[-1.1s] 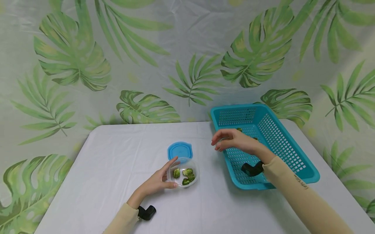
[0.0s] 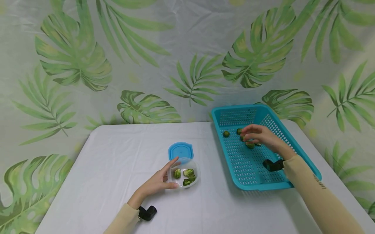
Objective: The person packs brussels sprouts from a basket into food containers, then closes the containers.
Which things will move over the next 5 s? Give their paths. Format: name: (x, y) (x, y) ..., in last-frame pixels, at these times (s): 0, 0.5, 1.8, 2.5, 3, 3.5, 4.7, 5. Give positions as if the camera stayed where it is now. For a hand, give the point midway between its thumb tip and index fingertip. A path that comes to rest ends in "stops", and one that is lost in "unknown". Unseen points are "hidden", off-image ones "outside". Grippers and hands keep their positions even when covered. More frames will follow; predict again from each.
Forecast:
green brussels sprout: (250, 145) (250, 145) (249, 145) (248, 141) (244, 139) (239, 137) (219, 140) (211, 146)
right hand: (244, 134) (251, 133) (250, 143) (249, 141) (245, 138) (240, 137) (221, 140) (214, 145)

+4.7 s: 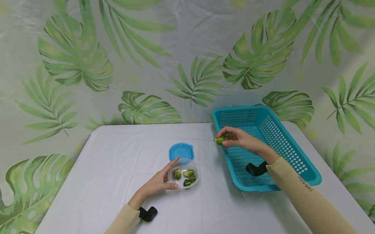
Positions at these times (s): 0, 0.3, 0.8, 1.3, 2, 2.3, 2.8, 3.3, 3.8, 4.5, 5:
green brussels sprout: (219, 140) (212, 146) (200, 156) (191, 163) (184, 175) (180, 182) stops
right hand: (222, 140) (214, 145) (203, 155) (194, 162) (187, 173) (188, 175) (194, 165) (206, 152) (218, 144) (239, 134) (246, 133)

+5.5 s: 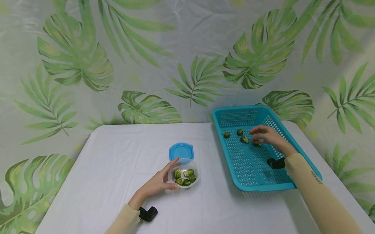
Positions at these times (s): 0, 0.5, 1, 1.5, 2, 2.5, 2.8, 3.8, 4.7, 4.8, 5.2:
green brussels sprout: (257, 143) (257, 143) (257, 143) (257, 143) (256, 145) (254, 141) (251, 140) (234, 141) (215, 148) (212, 150) (204, 155)
right hand: (252, 133) (256, 134) (257, 139) (256, 143) (255, 144) (254, 139) (251, 137) (235, 139) (217, 145) (214, 146) (207, 151)

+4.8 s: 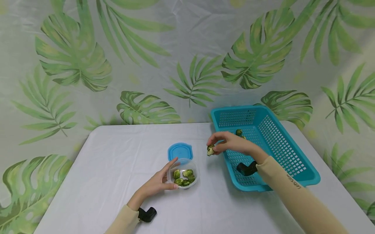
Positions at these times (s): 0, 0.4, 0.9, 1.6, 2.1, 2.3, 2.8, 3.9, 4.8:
green brussels sprout: (210, 150) (203, 155) (194, 161) (186, 172) (183, 175) stops
right hand: (213, 146) (205, 152) (196, 158) (189, 168) (187, 170) (188, 168) (195, 157) (221, 137) (239, 133)

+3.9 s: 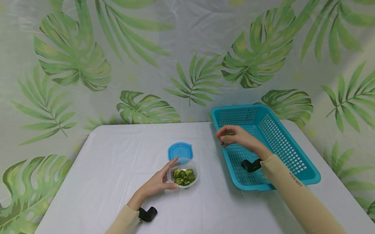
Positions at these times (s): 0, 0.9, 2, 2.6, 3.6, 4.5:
green brussels sprout: (243, 138) (243, 138) (243, 138) (243, 138) (243, 136) (236, 136)
right hand: (221, 137) (239, 132) (247, 134) (243, 138) (243, 133) (235, 133)

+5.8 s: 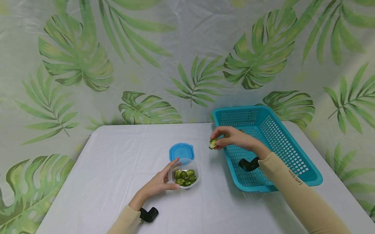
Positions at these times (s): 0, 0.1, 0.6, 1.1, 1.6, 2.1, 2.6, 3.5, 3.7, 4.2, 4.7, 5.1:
green brussels sprout: (213, 143) (211, 145) (202, 150) (195, 155) (189, 161) (186, 167) stops
right hand: (216, 141) (214, 142) (205, 146) (198, 152) (192, 157) (191, 160) (194, 158) (202, 147) (205, 143) (213, 136) (224, 127) (231, 125)

